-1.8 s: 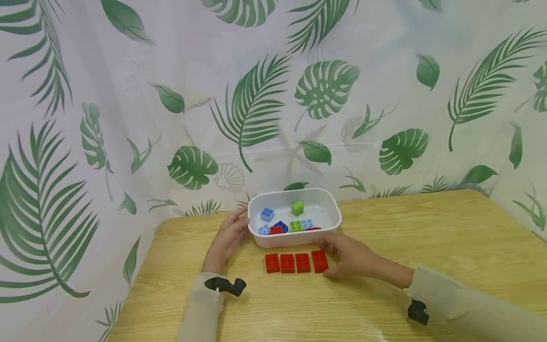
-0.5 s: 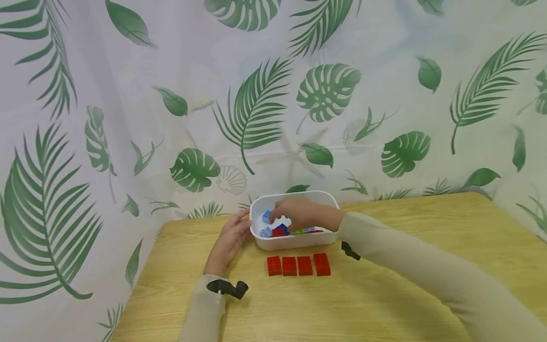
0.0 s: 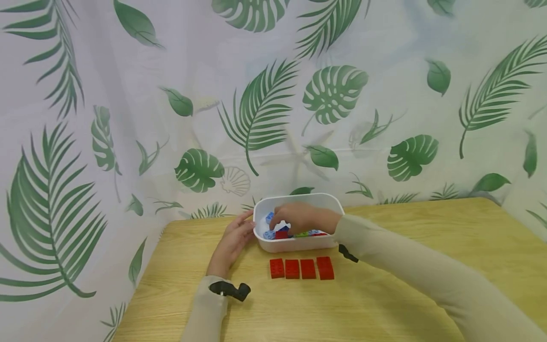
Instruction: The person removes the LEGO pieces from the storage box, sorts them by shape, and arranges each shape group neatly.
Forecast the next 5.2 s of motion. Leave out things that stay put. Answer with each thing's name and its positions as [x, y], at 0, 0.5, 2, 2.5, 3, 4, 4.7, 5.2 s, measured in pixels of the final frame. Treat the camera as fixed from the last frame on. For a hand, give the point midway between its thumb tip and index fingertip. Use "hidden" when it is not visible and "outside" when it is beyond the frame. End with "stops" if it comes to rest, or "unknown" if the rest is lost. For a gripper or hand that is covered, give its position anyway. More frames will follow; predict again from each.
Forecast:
flat red LEGO brick: [281, 235] [282, 234] [316, 219] [334, 235] [342, 254] [345, 266] stops
right hand: [286, 230] [287, 230] [327, 218] [345, 234] [352, 251] [355, 266] [345, 262] [344, 260]

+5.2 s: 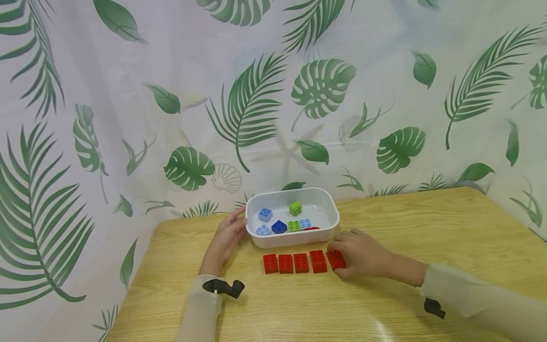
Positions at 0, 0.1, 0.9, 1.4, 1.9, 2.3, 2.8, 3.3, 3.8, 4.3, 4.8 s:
right hand: [336, 254] [336, 254] [336, 253] [335, 253] [332, 253] [331, 253] [327, 234] [320, 217] [316, 225] [317, 225] [319, 220]

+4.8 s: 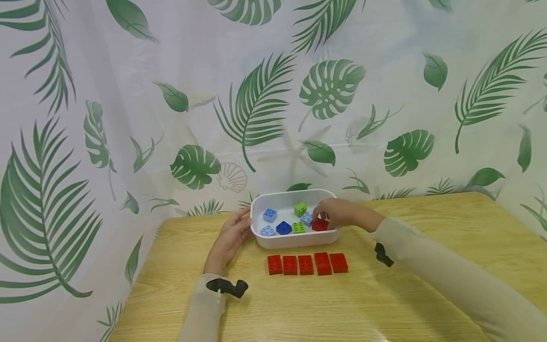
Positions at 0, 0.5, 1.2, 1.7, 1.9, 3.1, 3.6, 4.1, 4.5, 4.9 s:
tall red LEGO brick: [320, 225] [317, 223] [316, 222] [316, 222] [317, 222] [316, 221] [317, 222] [315, 211] [319, 211] [328, 212]
right hand: [324, 222] [321, 219] [320, 217] [319, 219] [320, 219] [321, 219] [321, 220] [318, 213] [322, 211] [331, 212]

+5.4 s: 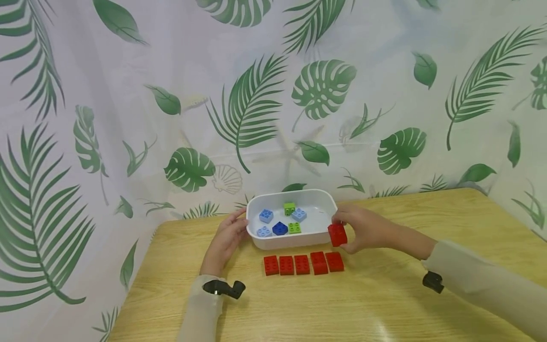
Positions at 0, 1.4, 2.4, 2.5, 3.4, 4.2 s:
tall red LEGO brick: [338, 234] [349, 256] stops
right hand: [340, 231] [353, 251] [352, 252] [352, 252] [344, 240] [314, 210]

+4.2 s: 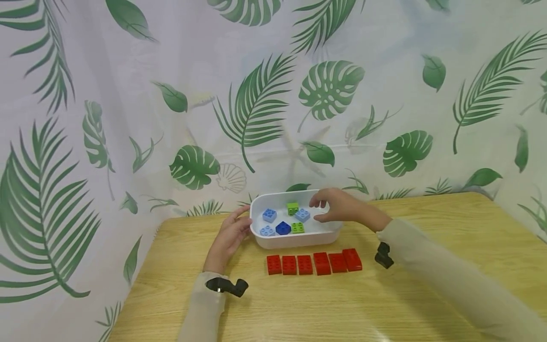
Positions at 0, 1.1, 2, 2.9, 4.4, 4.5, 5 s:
light blue rectangular LEGO brick: [303, 216] [303, 216] [305, 217] [308, 219] [285, 236] [284, 243] [276, 260]
right hand: [317, 211] [308, 212] [309, 215] [311, 216] [294, 233] [292, 240] [284, 255]

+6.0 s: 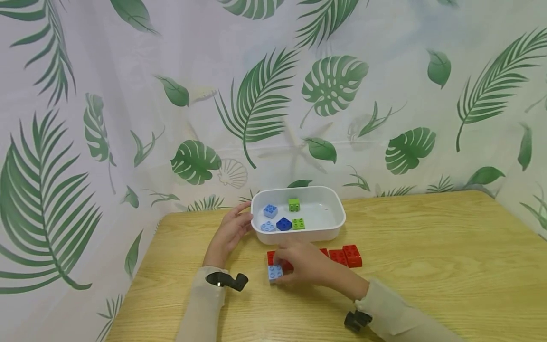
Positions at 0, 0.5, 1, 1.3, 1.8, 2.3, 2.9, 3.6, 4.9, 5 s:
lime green rectangular LEGO brick: [298, 224] [298, 224] [298, 224] [298, 224] [298, 224] [298, 224] [298, 224] [297, 221] [298, 211] [300, 211]
right hand: [284, 267] [285, 270] [284, 272] [284, 271] [284, 254] [300, 218] [303, 216] [304, 216] [305, 208] [307, 207]

